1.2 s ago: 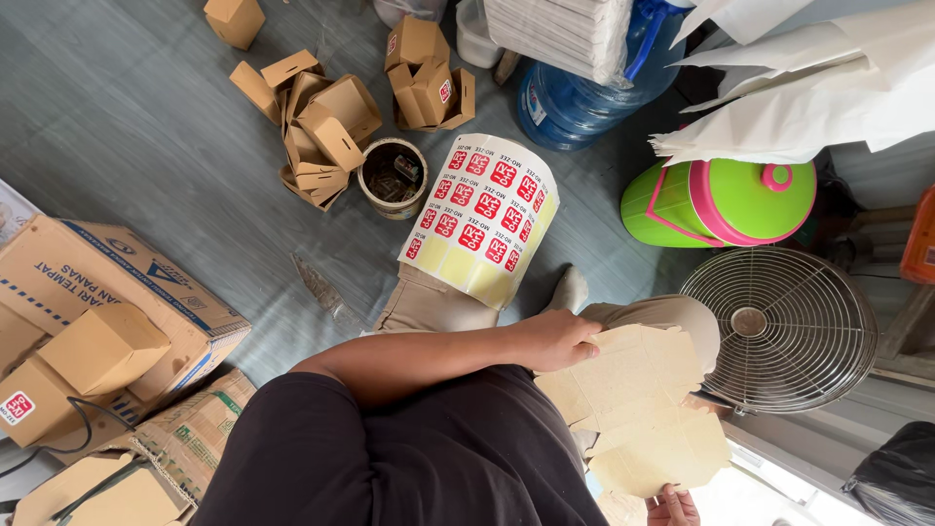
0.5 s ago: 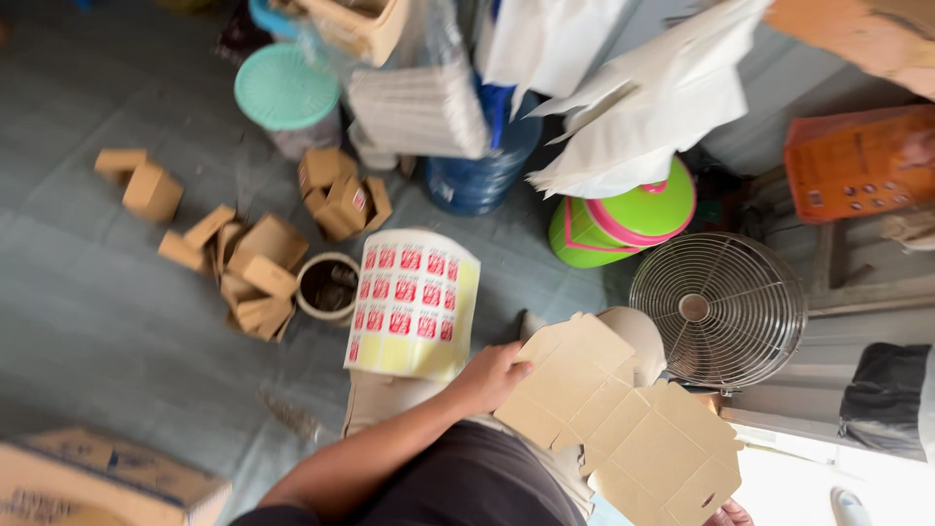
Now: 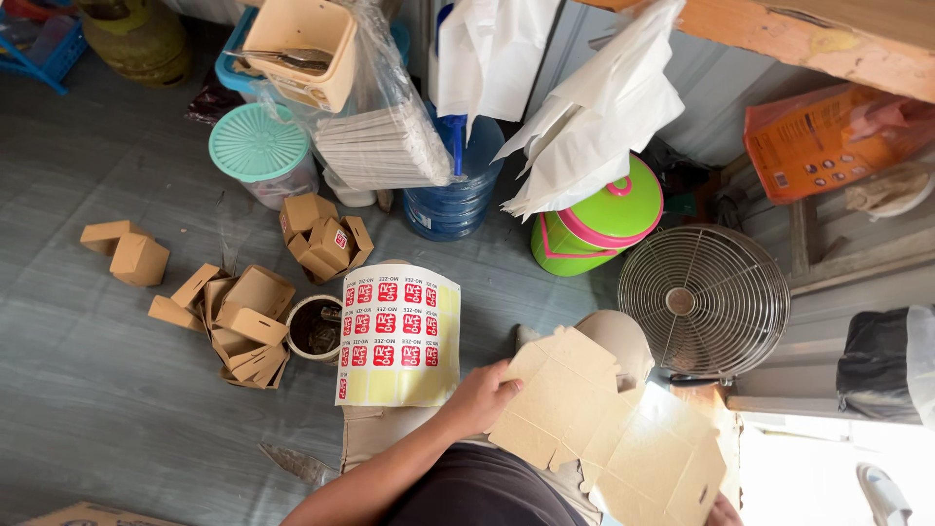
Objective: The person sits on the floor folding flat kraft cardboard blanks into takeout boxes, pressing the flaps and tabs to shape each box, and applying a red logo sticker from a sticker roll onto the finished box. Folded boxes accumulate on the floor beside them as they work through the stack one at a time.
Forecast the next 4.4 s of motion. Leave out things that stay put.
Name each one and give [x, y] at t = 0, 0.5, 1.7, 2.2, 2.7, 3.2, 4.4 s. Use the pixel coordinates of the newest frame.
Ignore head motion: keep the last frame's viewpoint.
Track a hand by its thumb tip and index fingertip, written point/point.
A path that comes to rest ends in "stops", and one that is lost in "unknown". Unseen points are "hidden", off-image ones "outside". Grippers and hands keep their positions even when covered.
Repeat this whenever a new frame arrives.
flat kraft cardboard box blank: [609, 424] [578, 419] [575, 433] [580, 430] stops
left hand: [528, 376]/[525, 365] [511, 381]/[513, 374] [495, 382]/[490, 380] [498, 385]/[487, 381] [510, 374]/[506, 372] [508, 382]/[515, 384] [502, 384]/[502, 384]
right hand: [680, 448]/[667, 439] outside [548, 431]/[568, 393] [547, 421]/[564, 383] [547, 415]/[566, 376] [550, 422]/[568, 385] [550, 424]/[565, 387]

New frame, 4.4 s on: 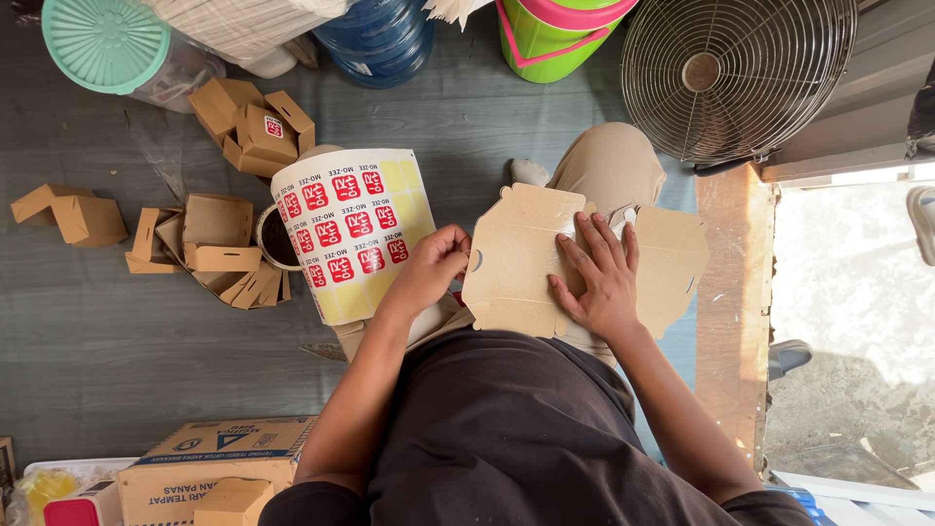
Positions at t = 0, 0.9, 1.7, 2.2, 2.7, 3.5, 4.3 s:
flat kraft cardboard box blank: [580, 263] [577, 262] [575, 269] [690, 139] [586, 216] [627, 99] [701, 163]
left hand: [481, 246]/[481, 247] [369, 188]/[381, 157] [496, 257]/[466, 214] [500, 250]/[541, 215] [542, 242]/[549, 237] [565, 233]/[535, 185] [540, 250]/[581, 233]
right hand: [546, 270]/[555, 227] [547, 266]/[552, 228] [620, 235]/[656, 200] [691, 236]/[699, 227] [633, 244]/[635, 227] [605, 234]/[605, 183] [659, 190]/[666, 164]

